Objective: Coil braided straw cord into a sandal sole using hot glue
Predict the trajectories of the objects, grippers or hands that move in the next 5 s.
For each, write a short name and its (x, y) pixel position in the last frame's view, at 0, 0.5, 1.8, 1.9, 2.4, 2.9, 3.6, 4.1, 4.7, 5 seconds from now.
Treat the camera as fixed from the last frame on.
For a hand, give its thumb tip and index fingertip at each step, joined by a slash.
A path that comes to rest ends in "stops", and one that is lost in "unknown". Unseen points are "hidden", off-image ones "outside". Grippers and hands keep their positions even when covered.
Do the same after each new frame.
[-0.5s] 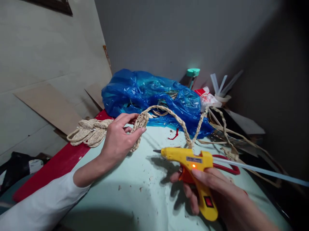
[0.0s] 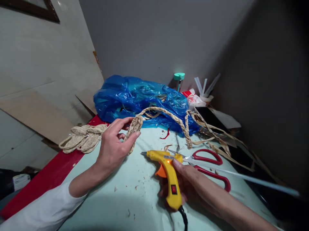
yellow hot glue gun: (168, 167) (165, 189) stops
coiled braided straw sole with trailing cord: (133, 132) (143, 142) (152, 149) (152, 149) (150, 151) (151, 154) (155, 156) (155, 159) (152, 163) (152, 163)
left hand: (139, 131)/(135, 121) (147, 145)/(147, 130) (147, 158)/(155, 140) (147, 157)/(155, 139) (150, 155)/(154, 139) (152, 158)/(154, 140) (161, 160)/(156, 144) (161, 160)/(152, 144) (158, 156)/(153, 144) (153, 150)/(153, 148)
right hand: (172, 158)/(159, 183) (201, 156)/(196, 145) (189, 165)/(183, 163) (189, 165)/(181, 164) (182, 167)/(171, 166) (179, 168)/(168, 172) (174, 173)/(164, 166) (171, 172)/(165, 157) (169, 164)/(164, 164) (164, 161)/(167, 174)

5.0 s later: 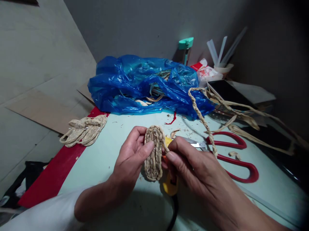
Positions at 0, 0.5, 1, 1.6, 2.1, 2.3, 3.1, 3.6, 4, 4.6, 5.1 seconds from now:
coiled braided straw sole with trailing cord: (154, 153) (159, 148) (159, 149) (164, 150) (191, 142) (197, 133) (226, 133) (223, 140) (216, 149) (208, 134) (233, 132)
left hand: (155, 139)/(154, 136) (159, 143)/(165, 141) (162, 141)/(161, 141) (168, 143)/(162, 140) (221, 110)/(216, 109) (235, 109)/(224, 110) (241, 135)/(243, 139) (240, 147)/(243, 159) (239, 141)/(230, 150) (238, 109)/(221, 121) unknown

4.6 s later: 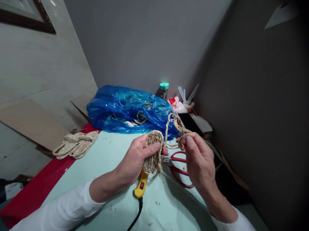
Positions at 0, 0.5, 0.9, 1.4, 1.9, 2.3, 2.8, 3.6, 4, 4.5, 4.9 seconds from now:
coiled braided straw sole with trailing cord: (153, 152) (154, 152) (161, 146) (165, 153) (162, 158) (162, 157) (149, 148) (116, 162) (135, 166) (133, 164) (132, 158)
left hand: (164, 141)/(161, 146) (167, 149)/(167, 151) (165, 152)/(165, 155) (156, 153)/(167, 155) (165, 160)/(170, 168) (168, 165)/(169, 170) (163, 148)/(158, 147) (126, 170)/(121, 179) (144, 173)/(150, 177) (140, 165)/(146, 172) (134, 157)/(142, 155)
right hand: (188, 137)/(183, 144) (181, 138)/(180, 153) (189, 138)/(184, 140) (182, 148)/(178, 143) (165, 160)/(158, 150) (166, 159)/(159, 150) (194, 138)/(188, 127) (156, 154)/(150, 159) (169, 147)/(175, 169) (158, 154)/(155, 158) (158, 154)/(161, 161)

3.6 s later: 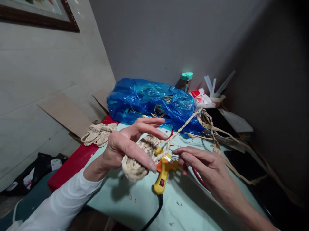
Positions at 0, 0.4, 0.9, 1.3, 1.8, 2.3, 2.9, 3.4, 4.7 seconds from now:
coiled braided straw sole with trailing cord: (141, 157) (159, 162) (156, 160) (155, 154) (156, 158) (168, 168) (182, 155) (160, 149) (148, 133)
left hand: (154, 169)/(147, 176) (169, 172)/(177, 178) (163, 162)/(171, 172) (156, 153)/(167, 152) (159, 163)/(163, 162) (174, 186)/(176, 196) (175, 160)/(171, 150) (173, 159)/(170, 155) (145, 122)/(154, 134)
right hand: (182, 153)/(174, 157) (197, 146)/(204, 172) (184, 152)/(179, 156) (184, 153)/(186, 161) (185, 150)/(186, 165) (175, 161)/(170, 157) (186, 148)/(187, 151) (188, 145)/(182, 146) (180, 155)/(175, 157)

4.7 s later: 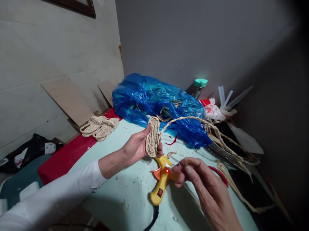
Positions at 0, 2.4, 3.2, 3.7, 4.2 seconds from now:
left hand: (153, 124)/(160, 138) (156, 135)/(153, 136) (150, 126)/(158, 133) (156, 137)/(155, 137) (159, 140)/(160, 140)

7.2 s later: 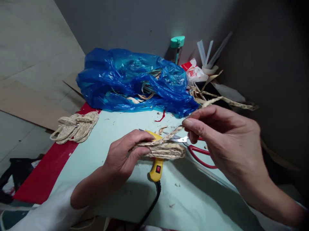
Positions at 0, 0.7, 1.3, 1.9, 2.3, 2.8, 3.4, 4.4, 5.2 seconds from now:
yellow hot glue gun: (158, 159) (158, 159) (156, 147) (164, 167) (192, 139) (156, 137) (146, 140) (146, 143) (151, 148)
coiled braided straw sole with trailing cord: (162, 150) (160, 144) (140, 120) (131, 116) (135, 127) (150, 137) (176, 156) stops
left hand: (146, 145)/(158, 137) (143, 140)/(156, 134) (126, 122)/(131, 115) (120, 115)/(124, 110) (136, 121)/(136, 115) (143, 139)/(150, 133) (153, 150)/(156, 144) (155, 156)/(156, 151) (162, 164)/(161, 158)
right hand: (182, 120)/(188, 124) (185, 127)/(191, 125) (148, 168)/(157, 158) (180, 203)/(171, 172) (183, 182)/(189, 154) (156, 163)/(164, 144) (168, 174)/(167, 156) (201, 170)/(186, 146) (193, 157)/(184, 159)

